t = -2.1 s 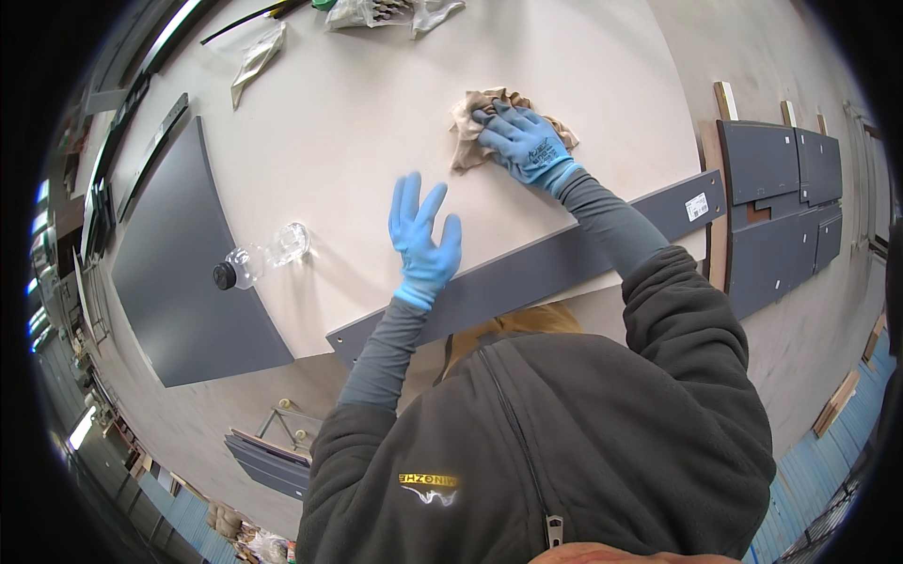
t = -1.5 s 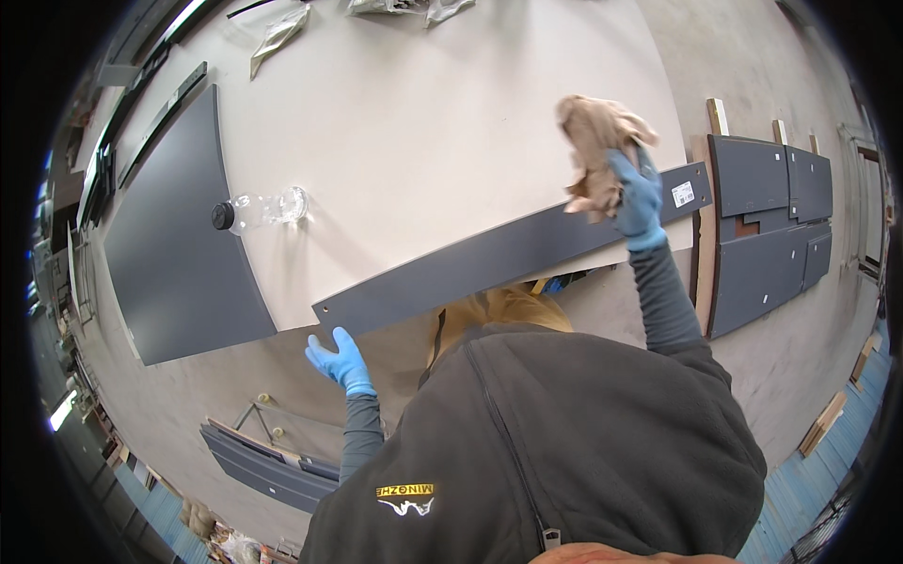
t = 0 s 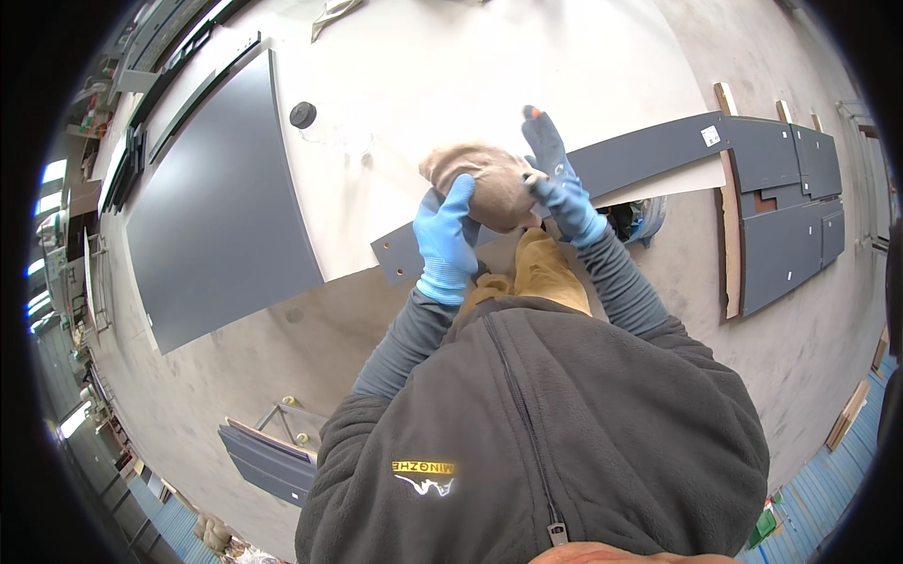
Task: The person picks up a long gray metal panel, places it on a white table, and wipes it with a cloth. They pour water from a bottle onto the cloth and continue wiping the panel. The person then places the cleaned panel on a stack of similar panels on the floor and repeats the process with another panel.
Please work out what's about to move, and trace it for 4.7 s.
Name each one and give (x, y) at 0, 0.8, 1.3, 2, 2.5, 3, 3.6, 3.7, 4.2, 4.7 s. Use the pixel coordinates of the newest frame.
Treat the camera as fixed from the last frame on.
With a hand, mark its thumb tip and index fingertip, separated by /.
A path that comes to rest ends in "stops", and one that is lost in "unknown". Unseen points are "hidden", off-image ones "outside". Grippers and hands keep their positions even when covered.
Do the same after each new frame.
beige cloth: (483, 180) (487, 181) (659, 131) (494, 181) (488, 197) (650, 116) (452, 71) (391, 170) (710, 52) (538, 123)
long narrow gray panel: (586, 169) (586, 169) (546, 195) (554, 193) (551, 197) (551, 206) (565, 240) (569, 234) (579, 256) (561, 263)
left hand: (459, 178)/(463, 168) (464, 180)/(469, 174) (371, 261)/(365, 269) (377, 259)/(395, 255) (371, 261)/(385, 258) (373, 263)/(387, 259) (397, 299)/(413, 290) (394, 298)/(410, 289) (385, 300)/(400, 293) (362, 297)/(373, 294)
right hand: (525, 180)/(531, 119) (518, 167)/(485, 157) (650, 149)/(651, 131) (517, 202)/(507, 188) (514, 204)/(508, 186) (649, 130)/(650, 112) (474, 101)/(458, 84) (421, 164)/(402, 155) (695, 51)/(695, 49) (579, 129)/(562, 115)

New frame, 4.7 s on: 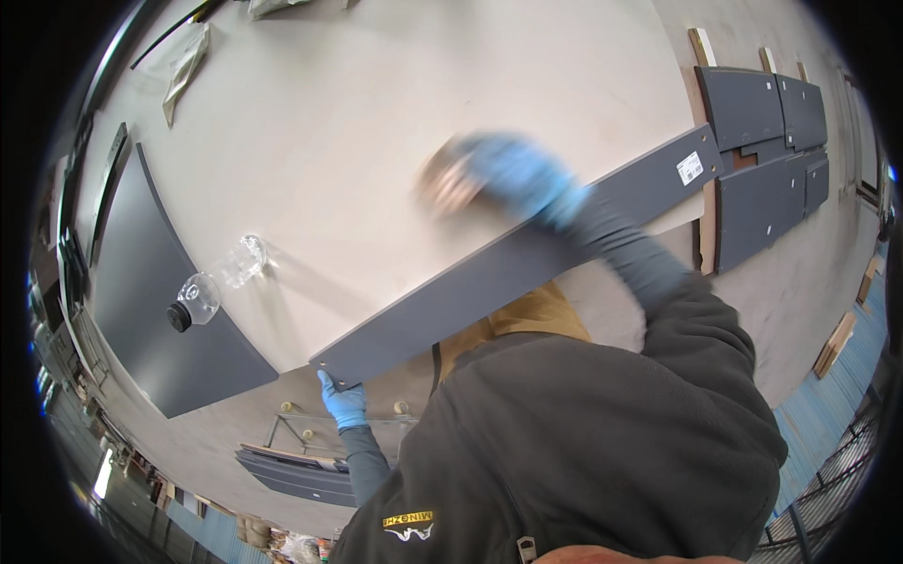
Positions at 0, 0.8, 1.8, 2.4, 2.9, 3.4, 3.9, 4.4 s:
beige cloth: (451, 178) outside (695, 251) (573, 247) (534, 268) (559, 260) (560, 242) (545, 231)
long narrow gray panel: (515, 262) (515, 245) (537, 304) stops
clear plastic bottle with black cap: (217, 283) (217, 283) (217, 283) (217, 283) (313, 316) (469, 390) (483, 363) (492, 373)
left hand: (317, 372)/(327, 359) (289, 364)/(299, 354) (648, 354)/(666, 306) (263, 259)/(217, 286) (339, 300)/(321, 253) (511, 365)/(479, 347) (516, 322)/(493, 325) (533, 350)/(504, 343)
right hand: (509, 172)/(484, 160) (598, 6)/(583, 1) (699, 258)/(692, 236) (603, 260)/(592, 236) (564, 285)/(561, 254) (586, 282)/(572, 244) (585, 258)/(568, 228) (578, 240)/(557, 217)

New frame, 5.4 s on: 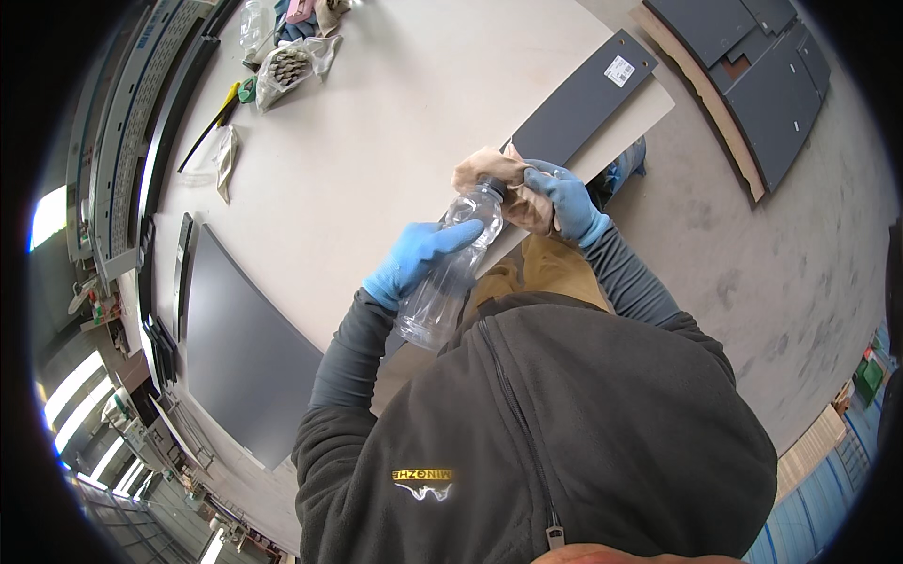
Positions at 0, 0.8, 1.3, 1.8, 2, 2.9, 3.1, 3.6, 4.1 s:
beige cloth: (508, 180) (581, 72) (492, 173) (461, 229) (553, 95) (413, 261) (366, 333) (365, 358) (393, 379)
long narrow gray panel: (494, 197) (494, 197) (505, 175) (511, 170) (502, 175) (418, 270) (388, 306) (361, 341) (392, 311)
clear plastic bottle with black cap: (451, 264) (344, 167) (351, 181) stops
left hand: (471, 226)/(470, 249) (361, 162)/(328, 155) (480, 275)/(424, 233) (479, 277)/(423, 235) (480, 277)/(423, 237) (383, 352)/(384, 346) (357, 360)/(380, 345) (340, 370)/(367, 352) (374, 319)/(368, 313)
right hand: (526, 168)/(504, 164) (584, 100)/(577, 79) (508, 198)/(493, 181) (483, 236)/(469, 219) (555, 134)/(548, 117) (434, 285)/(416, 265) (388, 357)/(367, 345) (386, 368)/(374, 368) (413, 374)/(396, 380)

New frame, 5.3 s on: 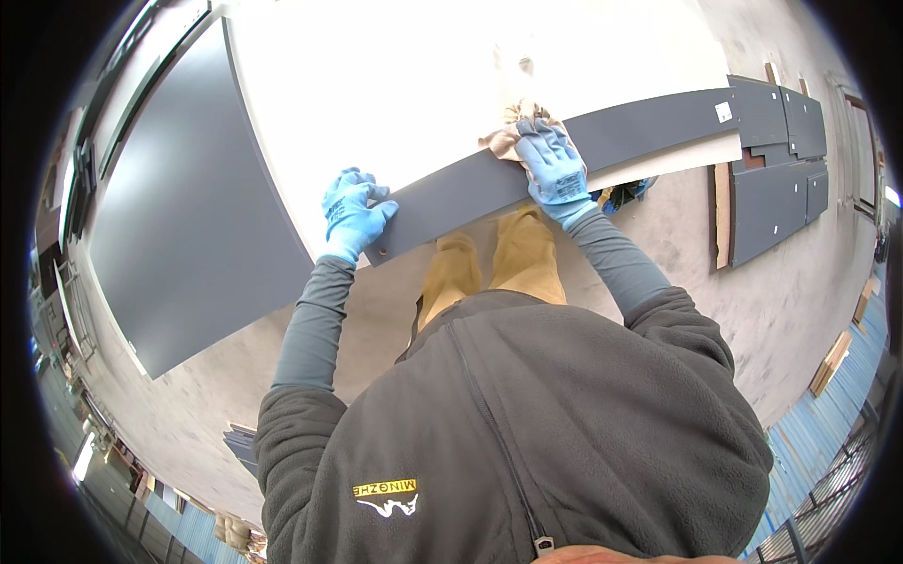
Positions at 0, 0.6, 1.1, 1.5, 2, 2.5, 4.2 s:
beige cloth: (522, 134) (620, 88) (617, 88) (616, 87) (592, 111) (517, 129) (475, 138)
left hand: (390, 207)/(382, 196) (386, 207)/(378, 196) (385, 208)/(378, 197) (384, 209)/(377, 198) (380, 211)/(374, 199) (381, 206)/(373, 196) (465, 209)/(452, 172)
right hand: (535, 158)/(520, 142) (592, 124)/(610, 86) (592, 120)/(612, 85) (601, 119)/(612, 85) (583, 130)/(582, 110) (543, 154)/(532, 133) (474, 186)/(467, 158)

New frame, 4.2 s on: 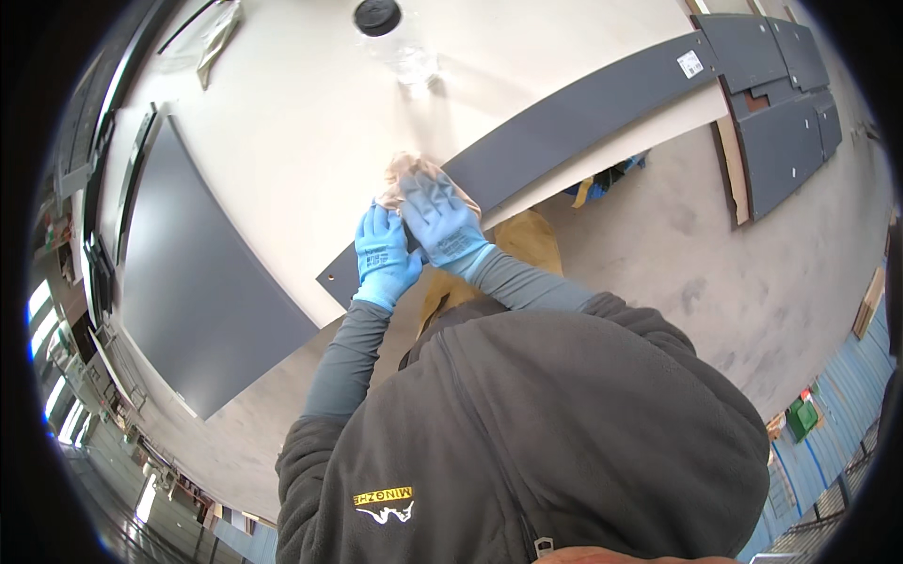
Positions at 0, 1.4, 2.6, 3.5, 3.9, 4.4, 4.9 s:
beige cloth: (409, 176) (398, 326) (630, 42) (753, 84) (598, 100) (631, 36) (733, 79)
long narrow gray panel: (508, 159) (511, 169) hidden (586, 115) (578, 113) (585, 112) (576, 115)
left hand: (420, 246)/(399, 213) (512, 195)/(517, 156) unknown
right hand: (421, 224)/(405, 199) (412, 290)/(406, 274) (644, 70)/(635, 46) (752, 85)/(749, 82) (619, 117)/(612, 100) (652, 82)/(643, 64) (740, 89)/(744, 84)

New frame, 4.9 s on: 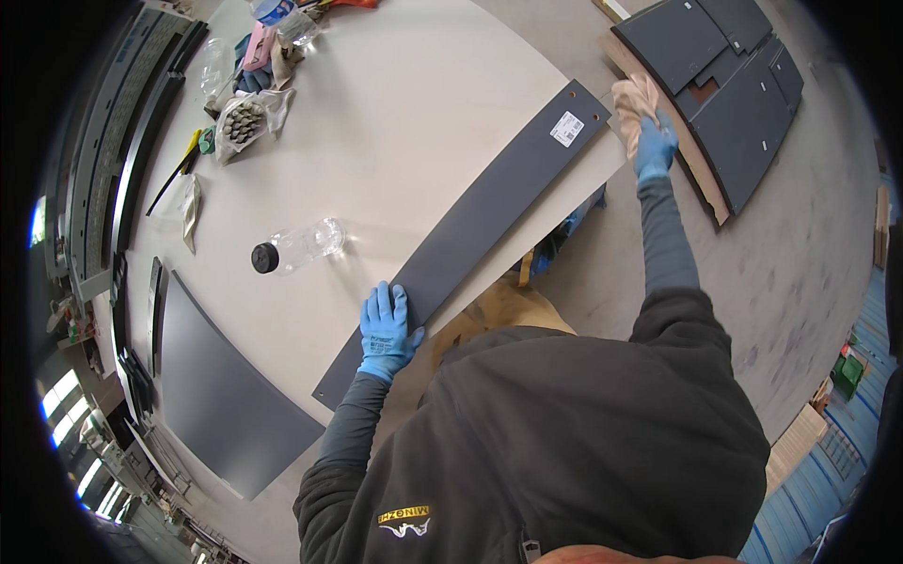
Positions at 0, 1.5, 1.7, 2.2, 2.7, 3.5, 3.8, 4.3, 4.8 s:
beige cloth: (635, 107) (405, 289) (428, 221) (513, 79) (586, 37) (397, 299) (437, 163) (450, 152) (452, 156)
long narrow gray panel: (473, 226) (448, 249) (452, 253) (460, 239) (466, 225) (457, 246) (447, 263) (441, 275) (441, 273)
left hand: (418, 330)/(398, 287) (427, 344)/(380, 319) (440, 347)/(389, 319) (436, 349)/(387, 323) (435, 348)/(386, 323) (434, 342)/(388, 319) stops
right hand: (644, 115)/(649, 105) (435, 314)/(418, 306) (465, 235)/(439, 216) (516, 127)/(511, 120) (580, 48)/(579, 46) (432, 292)/(417, 281) (466, 195)/(455, 189) (461, 215)/(450, 159) (472, 181)/(458, 165)

